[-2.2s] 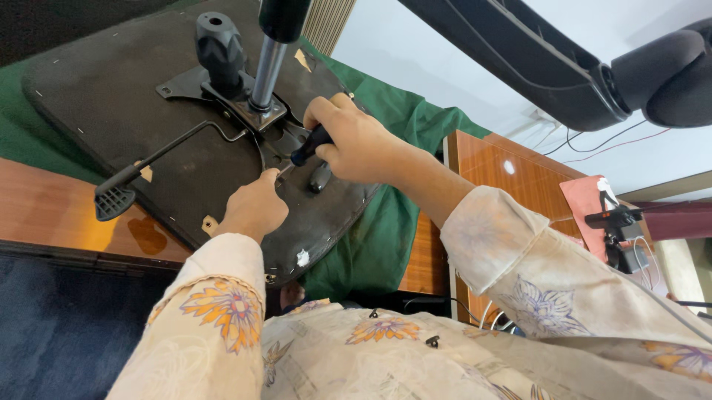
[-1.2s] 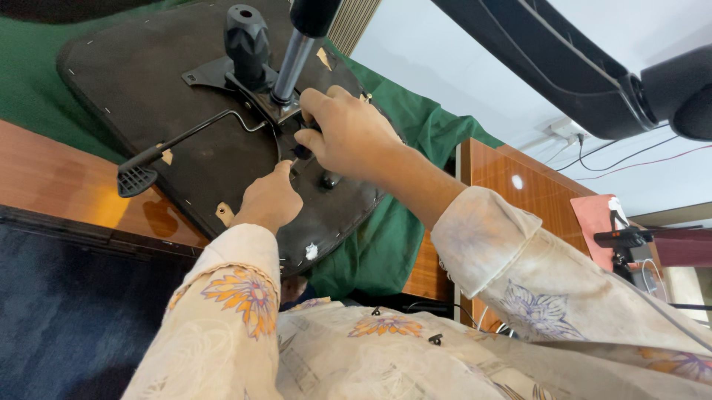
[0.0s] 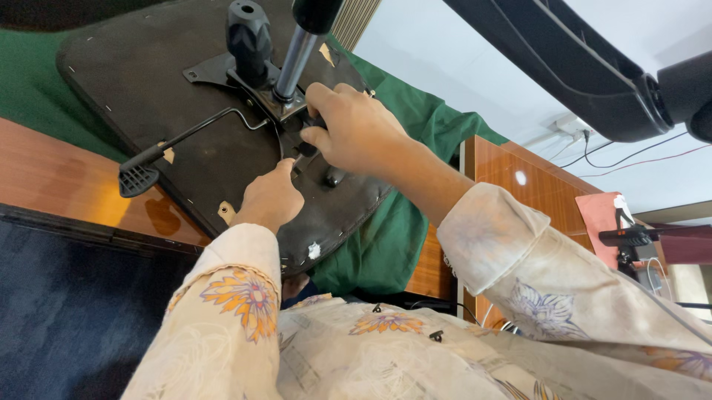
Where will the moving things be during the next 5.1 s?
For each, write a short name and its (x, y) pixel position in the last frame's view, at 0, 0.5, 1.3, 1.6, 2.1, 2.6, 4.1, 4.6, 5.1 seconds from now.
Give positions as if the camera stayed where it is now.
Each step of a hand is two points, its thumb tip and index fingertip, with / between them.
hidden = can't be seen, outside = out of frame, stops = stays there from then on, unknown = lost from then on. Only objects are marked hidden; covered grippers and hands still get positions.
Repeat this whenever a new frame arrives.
right hand: (311, 140)/(318, 114) (311, 135)/(322, 112) (326, 143)/(327, 113) (321, 140)/(316, 118) (319, 140)/(315, 117) (322, 139)/(322, 110) (336, 142)/(334, 108) (319, 141)/(323, 118) (330, 146)/(320, 117)

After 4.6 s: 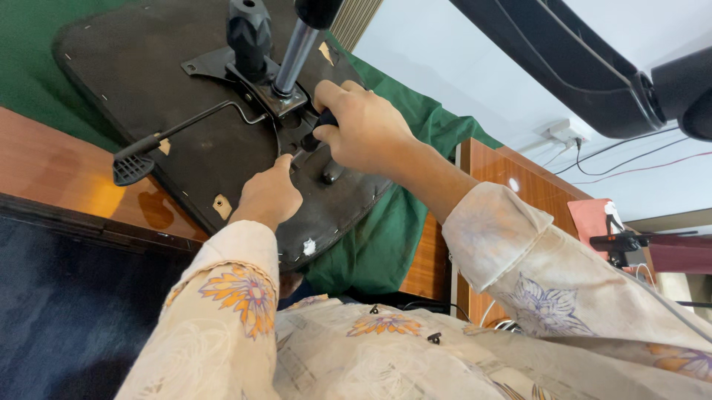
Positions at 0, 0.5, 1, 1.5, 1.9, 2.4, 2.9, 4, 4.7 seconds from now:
right hand: (321, 135)/(326, 112) (332, 141)/(322, 111) (312, 129)/(327, 111) (320, 135)/(324, 109) (316, 129)/(337, 109) (326, 140)/(327, 115) (322, 131)/(346, 111) (316, 135)/(336, 118) (319, 135)/(333, 114)

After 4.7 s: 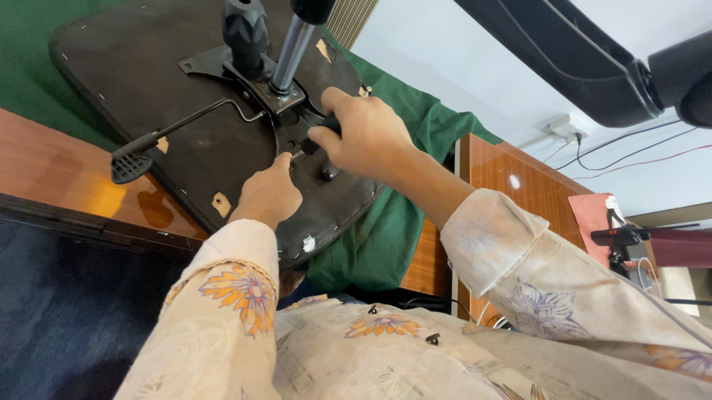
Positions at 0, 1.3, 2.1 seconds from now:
black-handled screwdriver: (310, 146) (314, 148) (335, 146)
right hand: (317, 134)/(331, 114) (320, 137)/(331, 120) (354, 156)/(352, 131)

